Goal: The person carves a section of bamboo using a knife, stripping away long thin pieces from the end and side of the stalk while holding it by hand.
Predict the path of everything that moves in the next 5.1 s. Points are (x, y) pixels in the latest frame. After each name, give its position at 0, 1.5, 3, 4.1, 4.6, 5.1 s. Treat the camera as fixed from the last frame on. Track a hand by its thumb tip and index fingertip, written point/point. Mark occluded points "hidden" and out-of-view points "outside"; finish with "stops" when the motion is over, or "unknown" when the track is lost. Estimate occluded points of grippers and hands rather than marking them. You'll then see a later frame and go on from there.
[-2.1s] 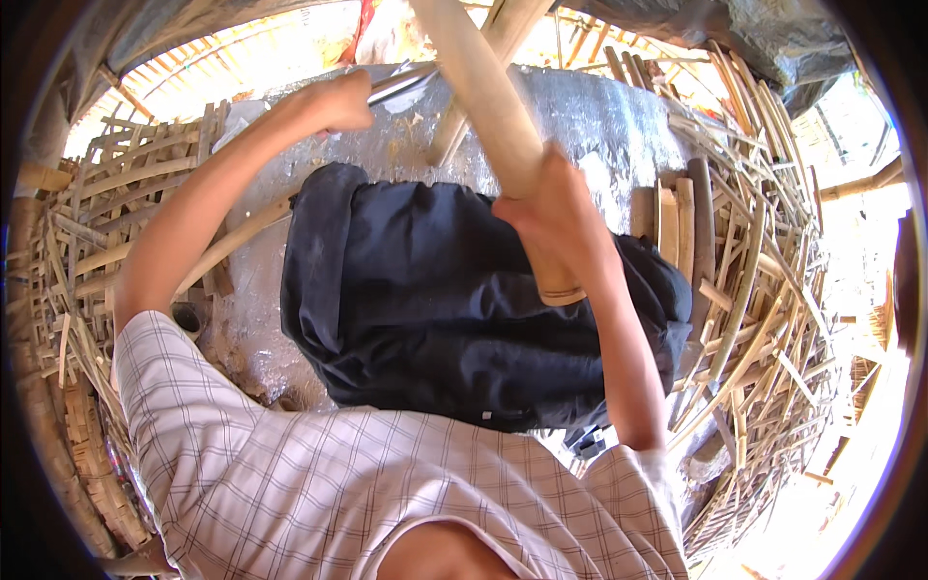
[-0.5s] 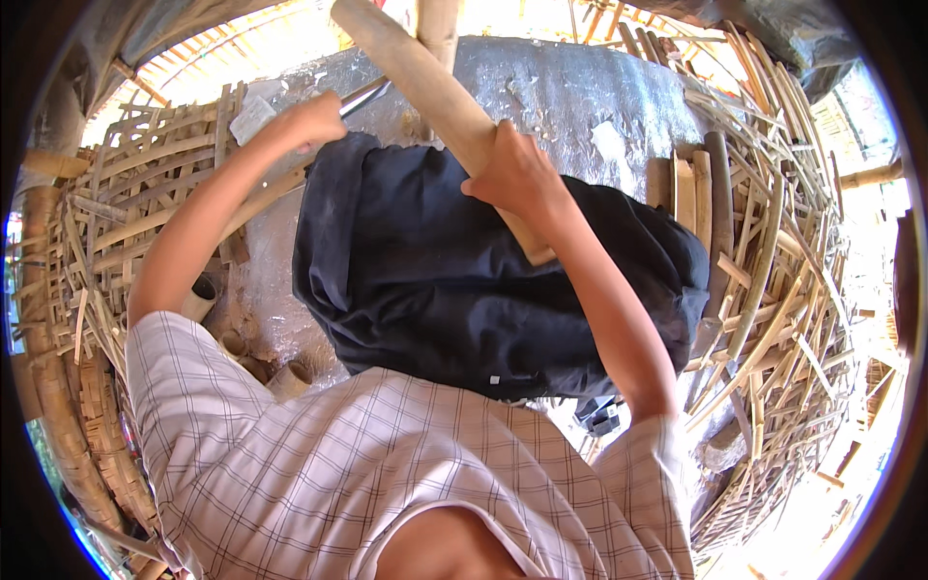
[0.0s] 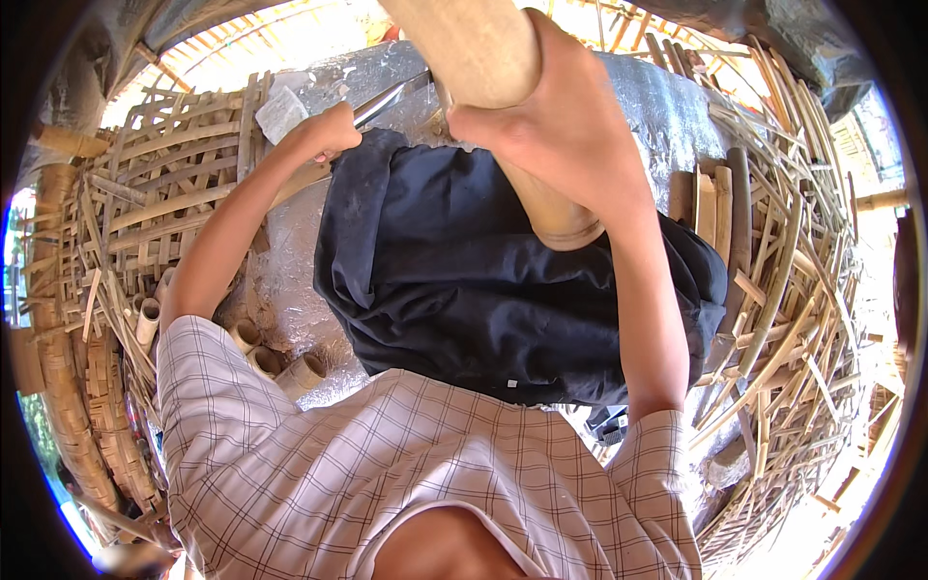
thick bamboo tube mallet: (471, 51) (712, 48) (587, 44) (547, 92) (549, 98) (550, 50)
steel knife with metal handle: (383, 101) (484, 72) (485, 72) (486, 108) (485, 111) (473, 116)
wide split bamboo section: (445, 104) (535, 45) (532, 80) (612, 37) (601, 42) (588, 27)
narrow green bamboo strip: hidden hidden hidden (586, 18) (570, 22) (561, 8)
left hand: (339, 139)/(334, 136) (449, 98)/(440, 89) (452, 98)/(445, 90) (454, 133)/(445, 117) (446, 137)/(440, 127) (438, 141)/(434, 134)
right hand: (468, 119)/(501, 56) (613, 128)/(650, 99) (558, 117)/(586, 90) (551, 172)/(565, 159) (544, 177)/(565, 158) (536, 159)/(561, 136)

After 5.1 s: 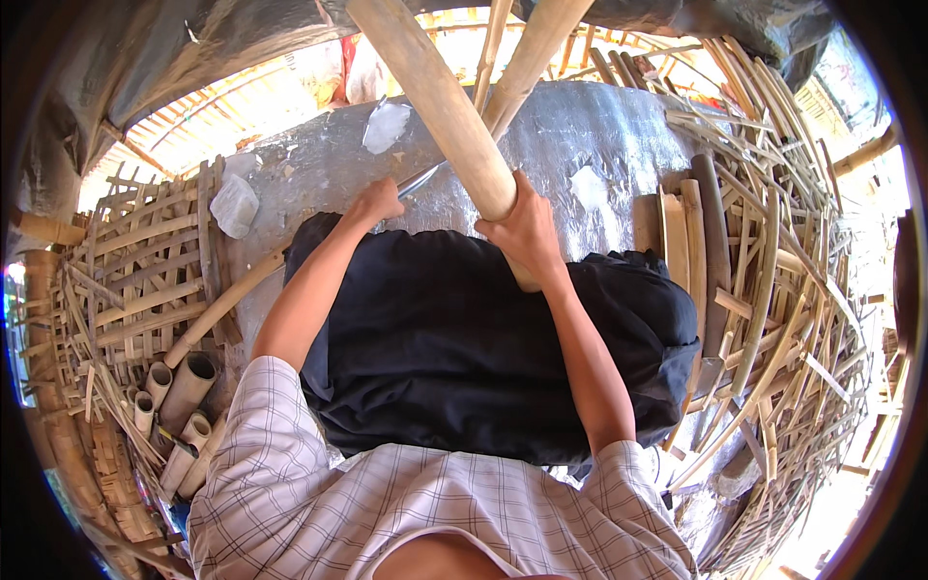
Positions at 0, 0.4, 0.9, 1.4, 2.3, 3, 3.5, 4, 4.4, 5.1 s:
thick bamboo tube mallet: (452, 123) (476, 174) (563, 148) (567, 149) (598, 153) (625, 181) (593, 184) stops
wide split bamboo section: (534, 55) (593, 131) (560, 159) stops
narrow green bamboo strip: (492, 46) (573, 104) (596, 89) (596, 89) (606, 93) (605, 69) (540, 100) (580, 121) (845, 284) hidden
left hand: (390, 209)/(386, 201) (393, 211)/(386, 203) (393, 226)/(381, 214) (382, 217)/(380, 211) (529, 126)/(522, 95) (480, 139)/(469, 136) (447, 194)/(444, 179) (473, 210)/(494, 244) (472, 194)/(487, 236) (446, 187)/(451, 202)
right hand: (482, 223)/(507, 191) (485, 238)/(508, 221) (546, 183)/(563, 175) (543, 194)/(561, 194) (528, 161)/(531, 172) (536, 167)/(550, 189) (501, 196)/(506, 192) (509, 189)/(510, 183) (862, 303)/(852, 295) (605, 193)/(611, 173)

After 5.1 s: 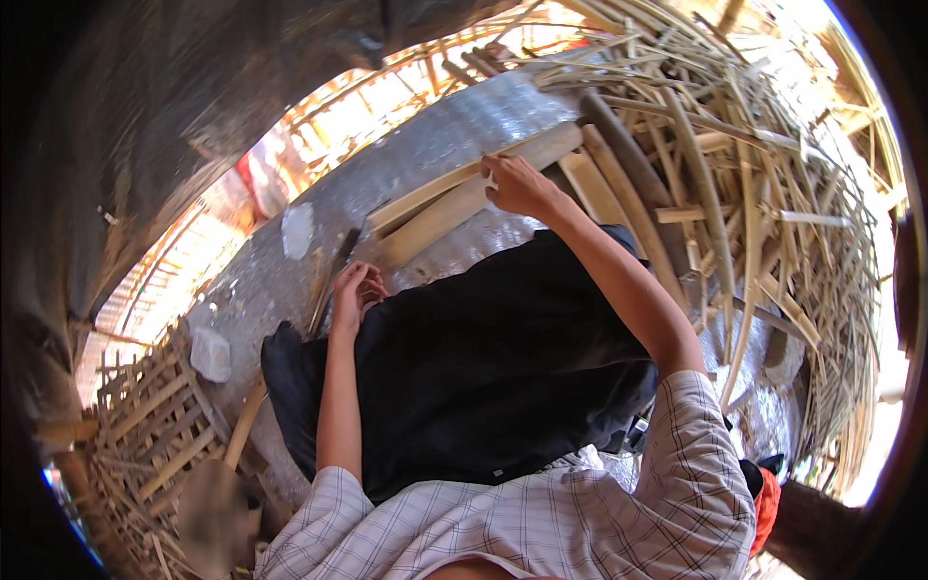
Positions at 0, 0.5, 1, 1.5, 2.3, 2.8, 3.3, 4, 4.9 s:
steel knife with metal handle: (331, 278) (331, 278) (331, 278) (335, 275) (394, 225) (492, 137) (500, 135) (493, 129) (395, 114)
wide split bamboo section: (442, 186) (442, 186) (442, 186) (442, 186) (442, 186) (442, 186) (454, 158) (340, 115) (341, 134)
left hand: (362, 265)/(374, 274) (364, 263)/(367, 266) (365, 275)/(374, 252) (332, 292)/(315, 282) (363, 223)/(373, 213) (438, 165)/(434, 161) (420, 160)/(422, 157) (340, 167)/(349, 150) (366, 197)/(370, 183)
right hand: (496, 191)/(491, 170) (480, 200)/(453, 193) (476, 201)/(447, 188) (485, 202)/(462, 178) (396, 226)/(397, 208) (472, 141)/(473, 145) (469, 136)/(471, 141) (472, 147)/(477, 144) (359, 170)/(372, 135)

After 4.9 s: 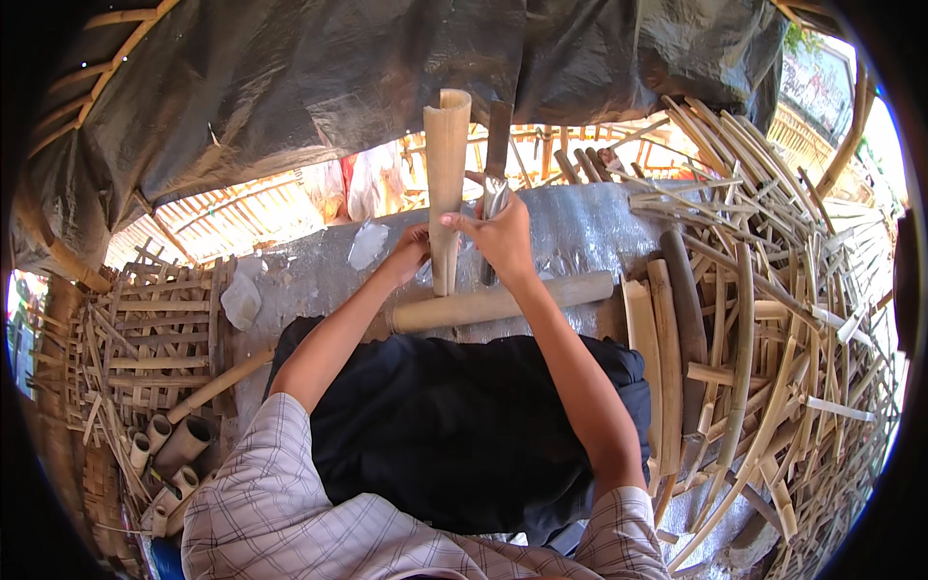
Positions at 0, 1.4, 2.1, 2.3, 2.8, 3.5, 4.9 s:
steel knife with metal handle: (494, 186) (514, 194) (544, 192) (548, 180) (522, 175) (515, 171) (509, 163)
wide split bamboo section: (445, 181) (430, 208) (434, 185) (430, 184) (423, 185) (396, 195) (324, 158)
left hand: (444, 244)/(454, 235) (469, 108)/(443, 121) (482, 89)/(459, 96) (487, 89)/(464, 99) (487, 93)/(465, 102) (459, 99)/(465, 116) (446, 120)/(462, 136)
right hand: (445, 220)/(470, 195) (496, 190)/(508, 189) (534, 177)/(535, 182) (532, 172)/(537, 187) (500, 178)/(513, 207) (500, 179)/(509, 199) (515, 176)/(544, 178)

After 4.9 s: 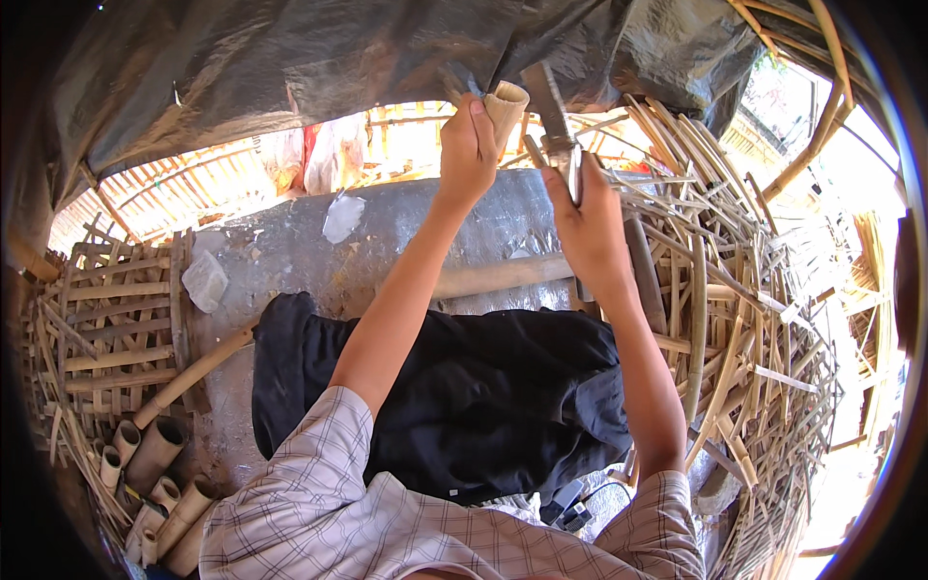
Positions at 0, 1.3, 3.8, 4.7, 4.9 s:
thick bamboo tube mallet: (493, 275) (493, 275) outside outside (456, 176)
steel knife with metal handle: (566, 159) (473, 157) (353, 104) (351, 138) (345, 176)
wide split bamboo section: (497, 133) (461, 147) (424, 176) (412, 173) (416, 199)
left hand: (480, 104)/(487, 121) (478, 232)/(471, 208) (317, 141)/(310, 133) (299, 173)/(307, 160) (307, 195)/(315, 181)
right hand: (554, 168)/(573, 173) (462, 156)/(470, 155) unknown

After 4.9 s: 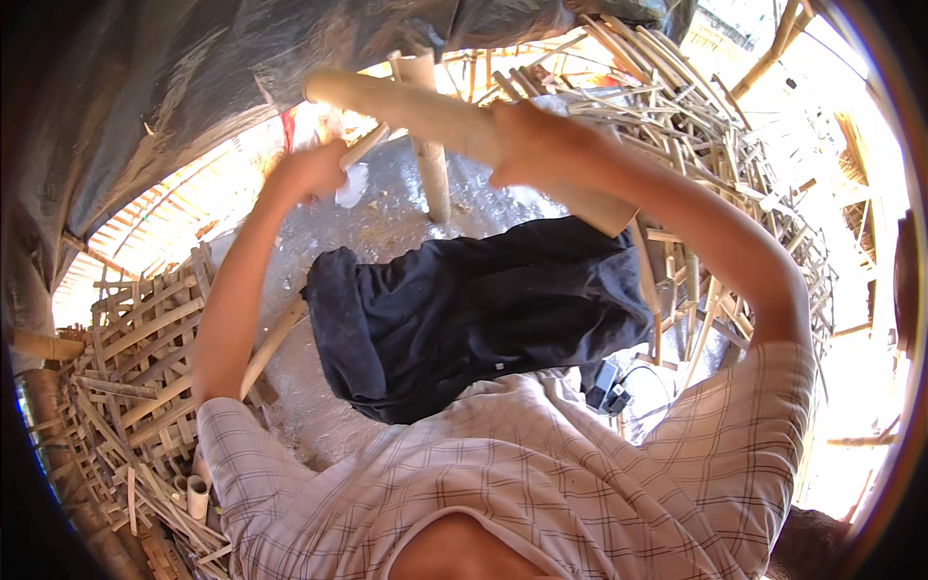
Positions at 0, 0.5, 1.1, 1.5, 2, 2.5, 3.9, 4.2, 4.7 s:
thick bamboo tube mallet: (464, 128) (502, 66) (460, 153) (461, 193) (452, 205) (512, 109) (500, 69) (460, 151) (419, 239)
steel knife with metal handle: (362, 146) (357, 149) (368, 173) (370, 187) (425, 193) (442, 171) (434, 179) (434, 189) (398, 253)
wide split bamboo section: (429, 152) (418, 129) (418, 136) (418, 103) (457, 96) (462, 133) (450, 122) (453, 99) (384, 165)
left hand: (334, 171)/(334, 157) (325, 191)/(325, 178) (354, 199)/(344, 186) (377, 210)/(372, 206) (447, 213)/(439, 206) (458, 203)/(449, 198) (456, 214)/(444, 208) (455, 220)/(440, 217) (425, 264)/(417, 263)
right hand: (498, 172)/(492, 120) (533, 126)/(522, 83) (525, 214)/(526, 169) (506, 261)/(497, 232) (523, 298)/(508, 252) (567, 204)/(565, 162) (568, 150)/(573, 101) (534, 213)/(535, 162) (503, 287)/(500, 247)

